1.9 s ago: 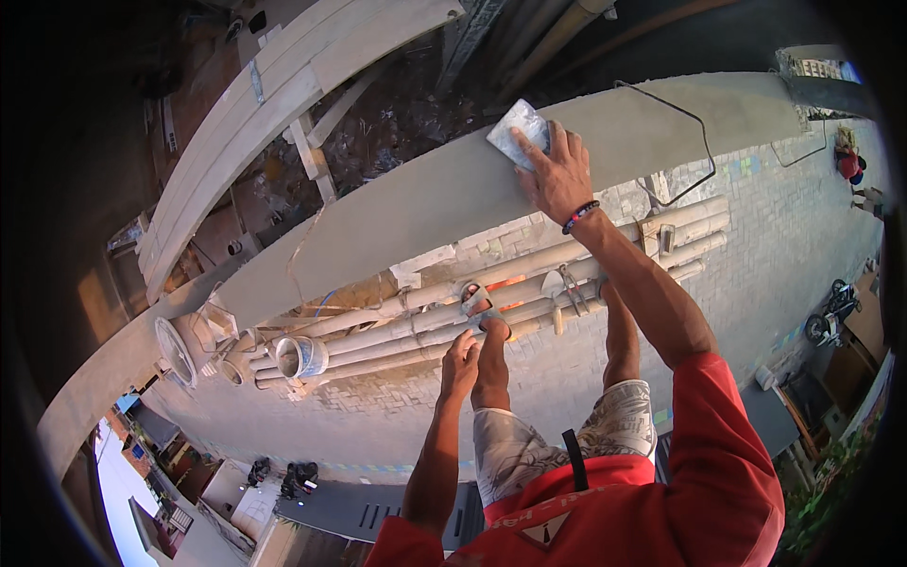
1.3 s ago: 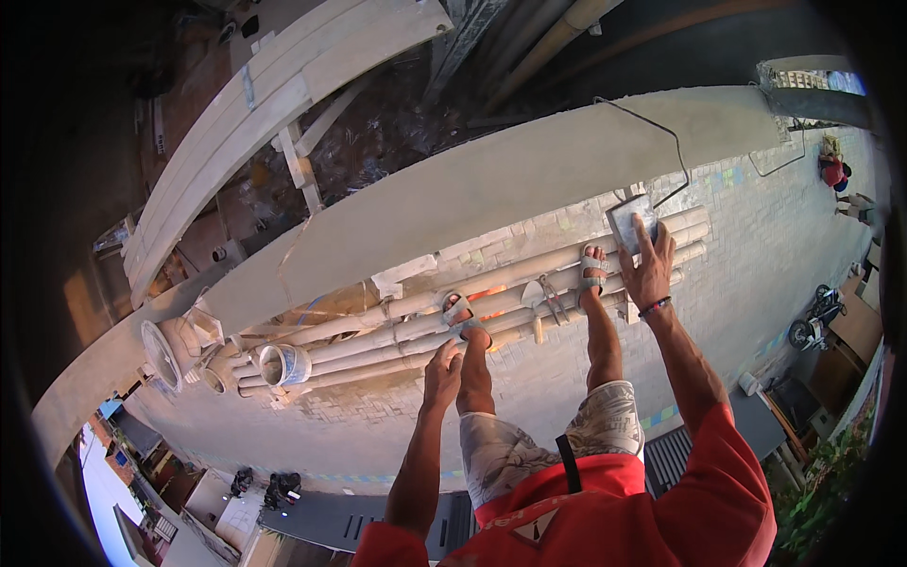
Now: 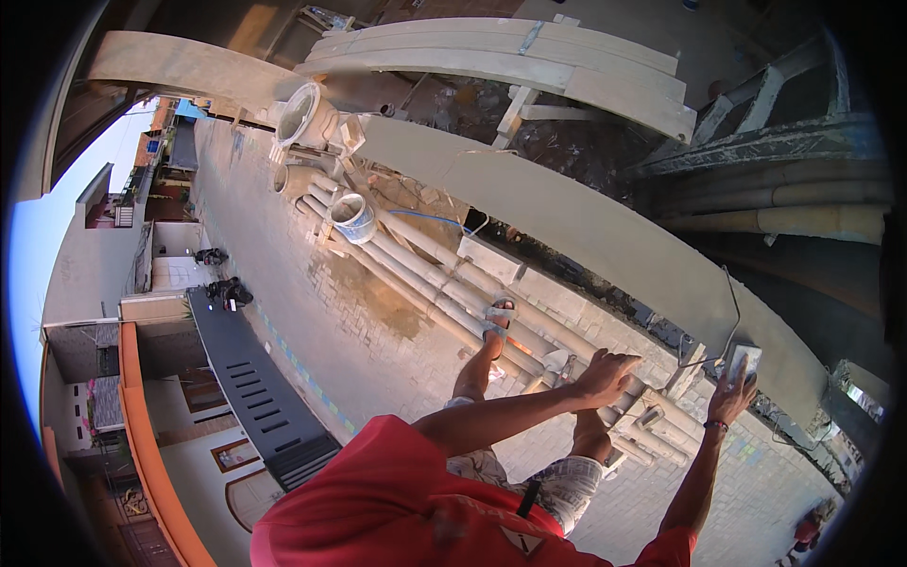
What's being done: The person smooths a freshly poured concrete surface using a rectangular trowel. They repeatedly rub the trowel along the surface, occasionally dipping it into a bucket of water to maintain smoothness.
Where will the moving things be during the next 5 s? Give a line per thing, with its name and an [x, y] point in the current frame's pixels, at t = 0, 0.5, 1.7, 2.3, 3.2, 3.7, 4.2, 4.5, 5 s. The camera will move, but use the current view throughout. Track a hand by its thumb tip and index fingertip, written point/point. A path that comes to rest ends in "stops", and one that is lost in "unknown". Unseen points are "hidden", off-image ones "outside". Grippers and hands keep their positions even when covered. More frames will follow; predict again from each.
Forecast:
rectangular silver smoothing trowel: [744, 364] [642, 410] [617, 357] [666, 308] [548, 242] [536, 234] [656, 318] [575, 247] [534, 324]
left hand: [628, 378]/[639, 358] [424, 356]/[421, 351] [391, 310]/[396, 306] [340, 353]/[344, 349] [345, 299]/[352, 294] [443, 209]/[455, 197] [466, 203]/[457, 173] [478, 195]/[467, 171] [514, 243]/[518, 203]
right hand: [728, 374]/[747, 357] [635, 423]/[657, 404] [599, 370]/[632, 360] [643, 301]/[676, 308] [536, 258]/[562, 239] [516, 243]/[544, 226] [634, 313]/[664, 314] [553, 259]/[581, 241] [516, 327]/[548, 327]

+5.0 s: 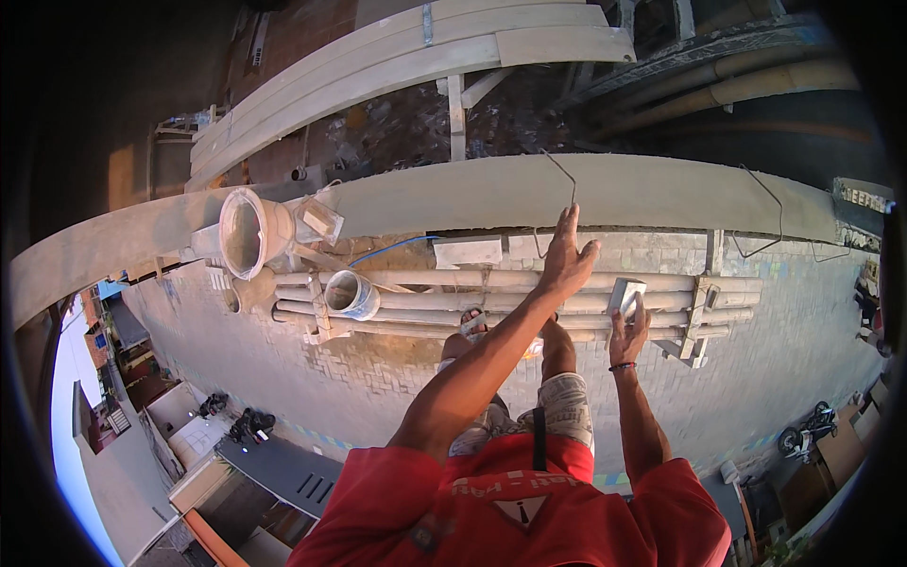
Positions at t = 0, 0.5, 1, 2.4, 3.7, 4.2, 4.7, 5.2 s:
rectangular silver smoothing trowel: [626, 298] [532, 219] [417, 228] [489, 219] [515, 228] [427, 234] [382, 200] [388, 210]
left hand: [593, 244]/[570, 205] [427, 329]/[421, 316] [390, 311]/[389, 301] [404, 317]/[405, 306] [413, 322]/[414, 313] [407, 305]/[409, 295] [308, 260]/[296, 254] [334, 222]/[323, 208]
right hand: [615, 310]/[638, 293] [521, 237]/[538, 208] [420, 251]/[414, 221] [479, 239]/[490, 213] [501, 238]/[518, 220] [424, 257]/[429, 231] [396, 224]/[381, 196] [408, 226]/[387, 208]

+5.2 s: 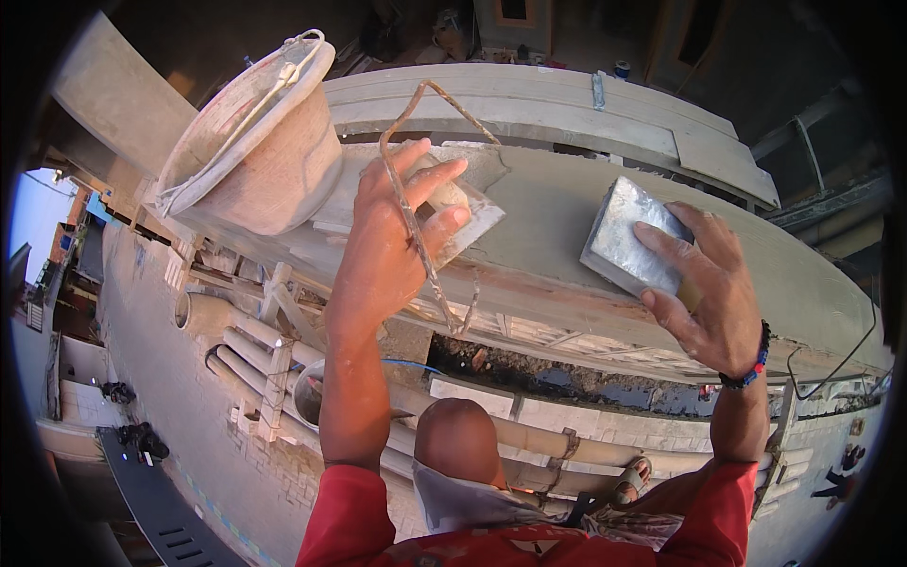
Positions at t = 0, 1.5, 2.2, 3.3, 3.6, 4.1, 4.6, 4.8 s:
rectangular silver smoothing trowel: [636, 238] [590, 241] [775, 310] [802, 336] [662, 279] [778, 317] [688, 282] [516, 213]
wooden float with handle: [446, 210] [395, 186] [407, 185] [412, 188] [398, 188] stops
left hand: [459, 217]/[454, 167] [383, 233]/[410, 195] [400, 227]/[422, 192] [406, 225]/[420, 194] [398, 225]/[408, 192] [395, 228]/[406, 195] [401, 228]/[413, 198] [404, 227]/[417, 197]
right hand: [657, 297]/[650, 228] [596, 299]/[587, 239] [765, 327]/[787, 307] [795, 348]/[814, 334] [646, 315]/[680, 273] [768, 335]/[790, 313] [668, 311]/[700, 275] [509, 273]/[527, 216]

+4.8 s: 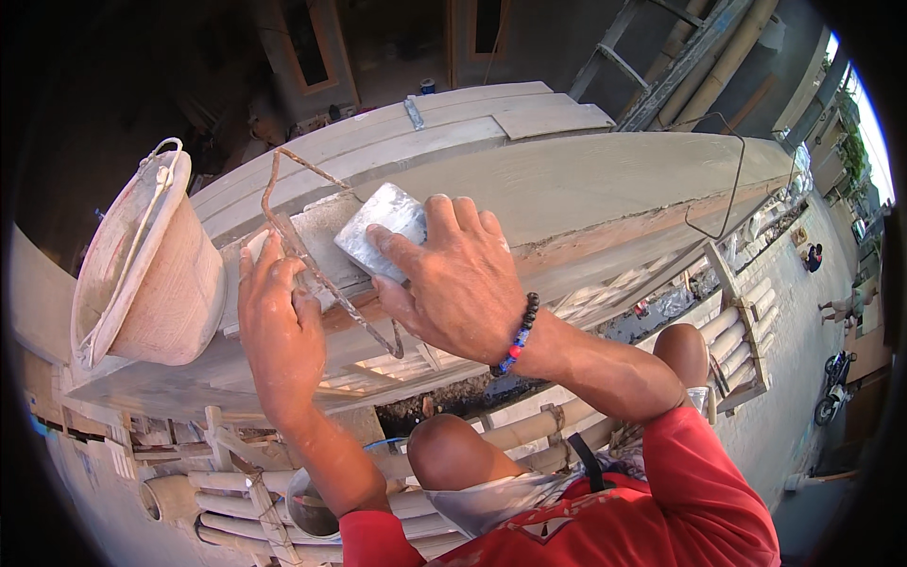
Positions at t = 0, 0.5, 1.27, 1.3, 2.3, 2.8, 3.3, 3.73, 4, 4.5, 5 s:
rectangular silver smoothing trowel: [385, 234] [584, 205] [456, 235] [461, 230] [484, 210] [635, 203] [609, 205] [410, 230] [673, 187] [761, 229] [765, 226]
left hand: [298, 297]/[297, 265] [300, 298]/[298, 264] [302, 299]/[301, 263] [302, 299]/[301, 263] [302, 301]/[297, 267] [292, 304]/[289, 267] [297, 299]/[293, 267] [287, 299]/[287, 260] [276, 299]/[278, 257] [467, 312]/[414, 255] [438, 285]/[386, 249]
right hand: [405, 286]/[395, 232] [592, 229]/[594, 185] [482, 271]/[453, 232] [477, 266]/[450, 224] [506, 258]/[494, 200] [637, 233]/[637, 196] [603, 227]/[613, 193] [435, 266]/[436, 211] [676, 199]/[681, 173] [786, 247]/[769, 232] [776, 236]/[769, 227]

